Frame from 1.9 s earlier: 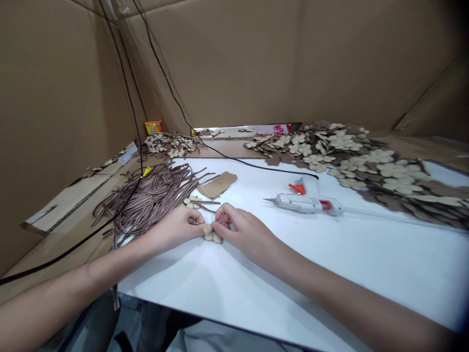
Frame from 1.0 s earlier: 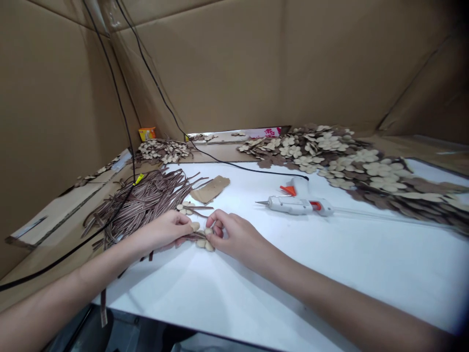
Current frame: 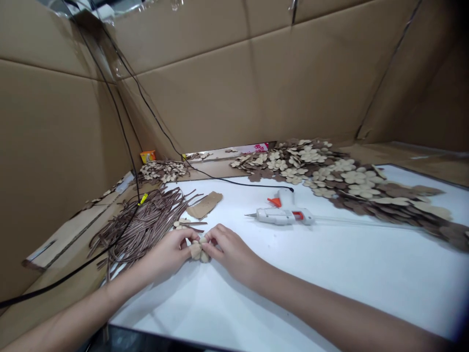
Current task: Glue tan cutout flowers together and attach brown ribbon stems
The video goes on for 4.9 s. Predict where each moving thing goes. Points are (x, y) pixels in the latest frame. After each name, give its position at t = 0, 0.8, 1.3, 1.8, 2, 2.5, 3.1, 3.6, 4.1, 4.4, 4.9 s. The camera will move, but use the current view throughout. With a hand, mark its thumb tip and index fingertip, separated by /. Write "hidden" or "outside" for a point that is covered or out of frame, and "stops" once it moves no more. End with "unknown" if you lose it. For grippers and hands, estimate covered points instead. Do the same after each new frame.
tan flower with ribbon stem: (200, 250) (209, 237) (206, 240) (204, 242) (204, 239) (203, 237) (201, 239) (205, 238) (204, 240) (205, 242) (218, 321)
left hand: (201, 247)/(202, 250) (217, 235)/(208, 237) (205, 228)/(202, 244) (208, 238)/(203, 242) (207, 237)/(204, 240) (206, 235)/(201, 240) (207, 236)/(200, 240) (207, 239)/(200, 241) (207, 240)/(198, 244) (208, 241)/(200, 244) (215, 322)/(215, 325)
right hand: (205, 243)/(206, 249) (210, 234)/(213, 239) (207, 238)/(212, 244) (204, 239)/(207, 246) (210, 232)/(210, 244) (205, 229)/(210, 248) (204, 231)/(207, 251) (263, 176)/(265, 183) (301, 187)/(302, 185) (306, 177)/(305, 174) (226, 254)/(206, 251)

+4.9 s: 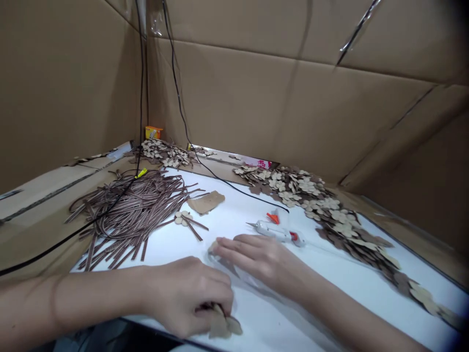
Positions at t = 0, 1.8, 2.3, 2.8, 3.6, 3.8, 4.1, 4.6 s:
white hot glue gun: (276, 231) (276, 231) (276, 231) (275, 232) (298, 268) (291, 271) (289, 271) (288, 269)
larger tan cutout flower: (215, 251) (232, 270) (232, 270) (232, 270) (236, 268) stops
left hand: (218, 322)/(221, 326) (226, 312)/(223, 322) (227, 309)/(225, 318) (227, 313)/(228, 318) (226, 312)/(230, 320) stops
right hand: (238, 257)/(216, 248) (336, 192)/(319, 221) (294, 214)/(272, 208) (289, 222)/(270, 220) (296, 274)/(287, 270) (292, 276)/(286, 273) (289, 277)/(291, 274) (287, 277)/(294, 273)

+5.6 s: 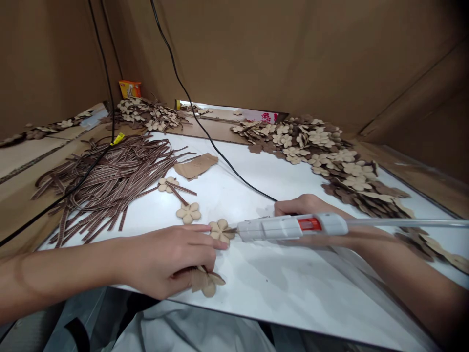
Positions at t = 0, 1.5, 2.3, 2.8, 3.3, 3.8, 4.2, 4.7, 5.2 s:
tan flower with ribbon stem: (208, 282) (208, 282) (208, 252) (147, 135) (99, 112) (131, 102) hidden hidden hidden
white hot glue gun: (281, 228) (294, 184) (275, 179) (267, 179) stops
brown ribbon strip: hidden hidden hidden hidden hidden hidden (195, 41) (225, 134) (247, 187)
left hand: (203, 273)/(206, 283) (200, 273)/(203, 283) (201, 250)/(204, 255) (144, 123)/(154, 134) (109, 112)/(109, 122) (133, 105)/(133, 104) unknown
right hand: (281, 234)/(292, 231) (311, 191)/(292, 173) (298, 192)/(284, 173) (294, 172)/(278, 151) (135, 168)/(135, 160) (151, 89)/(150, 89) (211, 21)/(202, 34) (259, 84)/(254, 105) unknown

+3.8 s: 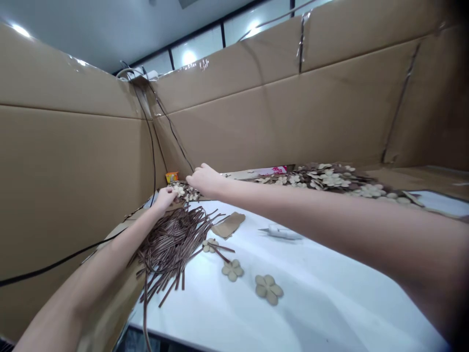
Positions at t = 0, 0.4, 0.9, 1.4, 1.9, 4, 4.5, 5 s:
brown ribbon strip: hidden (214, 169) (241, 208) (257, 242) (255, 232) hidden (319, 315) (340, 325)
tan flower with ribbon stem: hidden hidden hidden hidden hidden (179, 183) (231, 295) (236, 293)
right hand: (194, 188)/(193, 187) (220, 162)/(217, 165) (250, 182)/(252, 190) (287, 209)/(288, 213) (284, 219)/(283, 223) unknown

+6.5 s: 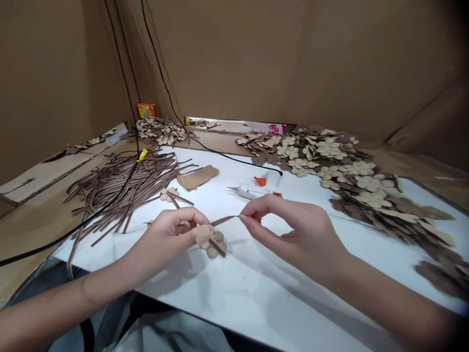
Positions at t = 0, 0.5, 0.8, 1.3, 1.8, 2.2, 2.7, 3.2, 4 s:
brown ribbon strip: (220, 221) (214, 210) (214, 220) (212, 215) (218, 217) (221, 222) (217, 223) (214, 231) (210, 223)
left hand: (217, 228)/(212, 238) (214, 197)/(219, 200) (218, 203)/(222, 204) (216, 215)/(224, 206) (219, 205)/(225, 211) (227, 215)/(228, 229) (226, 213)/(229, 217) (225, 220)/(224, 224) (220, 206)/(221, 214)
right hand: (246, 218)/(244, 223) (224, 228)/(224, 237) (226, 193)/(223, 207) (217, 195)/(222, 204) (212, 204)/(222, 210) (213, 199)/(224, 212) (213, 196)/(229, 214) (211, 205)/(229, 217) (214, 202)/(224, 215)

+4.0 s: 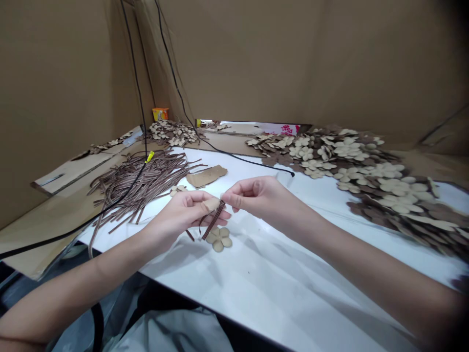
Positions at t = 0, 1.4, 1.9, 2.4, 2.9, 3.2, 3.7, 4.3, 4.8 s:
brown ribbon strip: (215, 216) (182, 241) (206, 253) (198, 236) (202, 236) (201, 248) (200, 259) (203, 262) (204, 261)
left hand: (224, 200)/(226, 209) (199, 238)/(201, 248) (228, 252)/(225, 257) (218, 239)/(216, 246) (223, 237)/(213, 245) (221, 238)/(211, 245) (213, 243)/(212, 252) (214, 243)/(211, 261) (215, 245)/(210, 260)
right hand: (219, 196)/(229, 210) (284, 184)/(265, 182) (225, 241)/(232, 250) (218, 230)/(222, 239) (225, 231)/(227, 241) (225, 231)/(229, 242) (223, 231)/(226, 242) (221, 232)/(225, 239) (222, 233)/(222, 232)

